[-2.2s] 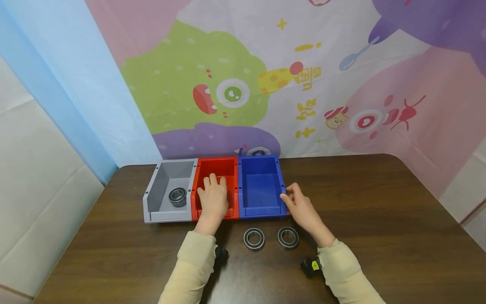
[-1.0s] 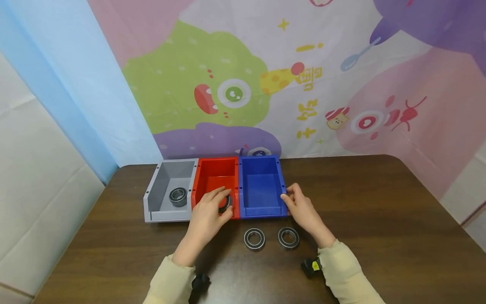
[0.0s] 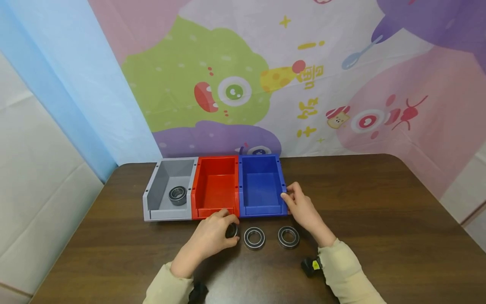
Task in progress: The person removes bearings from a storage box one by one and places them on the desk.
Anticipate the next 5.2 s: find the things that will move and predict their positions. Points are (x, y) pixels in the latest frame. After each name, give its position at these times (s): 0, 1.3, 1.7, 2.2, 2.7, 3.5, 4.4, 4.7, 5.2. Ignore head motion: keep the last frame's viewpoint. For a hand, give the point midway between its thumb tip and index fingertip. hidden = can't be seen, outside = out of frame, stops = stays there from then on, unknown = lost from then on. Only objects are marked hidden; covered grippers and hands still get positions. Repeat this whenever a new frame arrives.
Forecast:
left hand: (236, 227) (237, 233) (226, 212) (191, 178) (186, 177) (186, 188) (185, 188) (184, 189) (180, 189)

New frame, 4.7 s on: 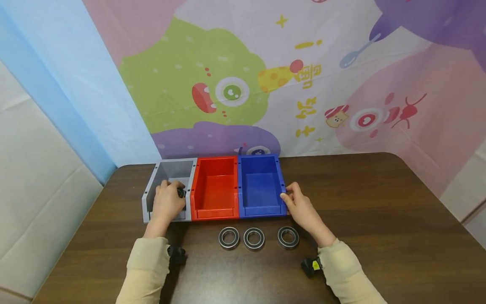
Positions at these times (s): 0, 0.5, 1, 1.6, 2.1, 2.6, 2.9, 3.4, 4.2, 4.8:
black and silver ring bearing: (180, 193) (176, 193) (174, 191) (196, 206) (205, 223) (209, 235) stops
left hand: (183, 190) (179, 190) (181, 186) (202, 203) (213, 221) (216, 235) (216, 237) (216, 237) (215, 236) (211, 228)

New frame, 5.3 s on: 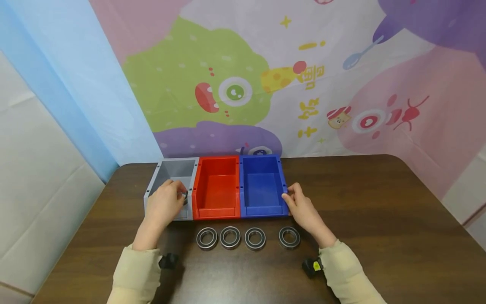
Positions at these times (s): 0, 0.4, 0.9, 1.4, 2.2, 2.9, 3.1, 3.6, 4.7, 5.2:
black and silver ring bearing: (184, 198) (184, 198) (185, 195) (184, 195) (185, 194) (184, 195) (184, 195) (181, 195) (177, 206) (180, 217)
left hand: (184, 192) (186, 189) (185, 190) (186, 191) (186, 191) (183, 191) (182, 192) (182, 190) (182, 202) (185, 215)

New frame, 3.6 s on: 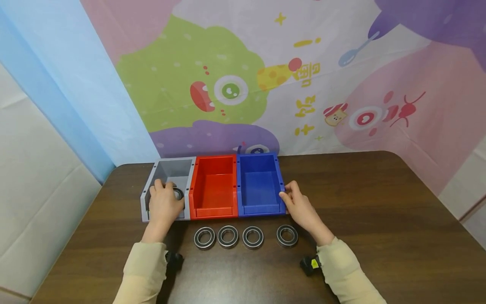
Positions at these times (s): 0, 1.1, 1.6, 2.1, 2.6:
black and silver ring bearing: (177, 195) (173, 206) (176, 217) (179, 227) (181, 235)
left hand: (179, 190) (179, 202) (182, 215) (183, 224) (183, 235)

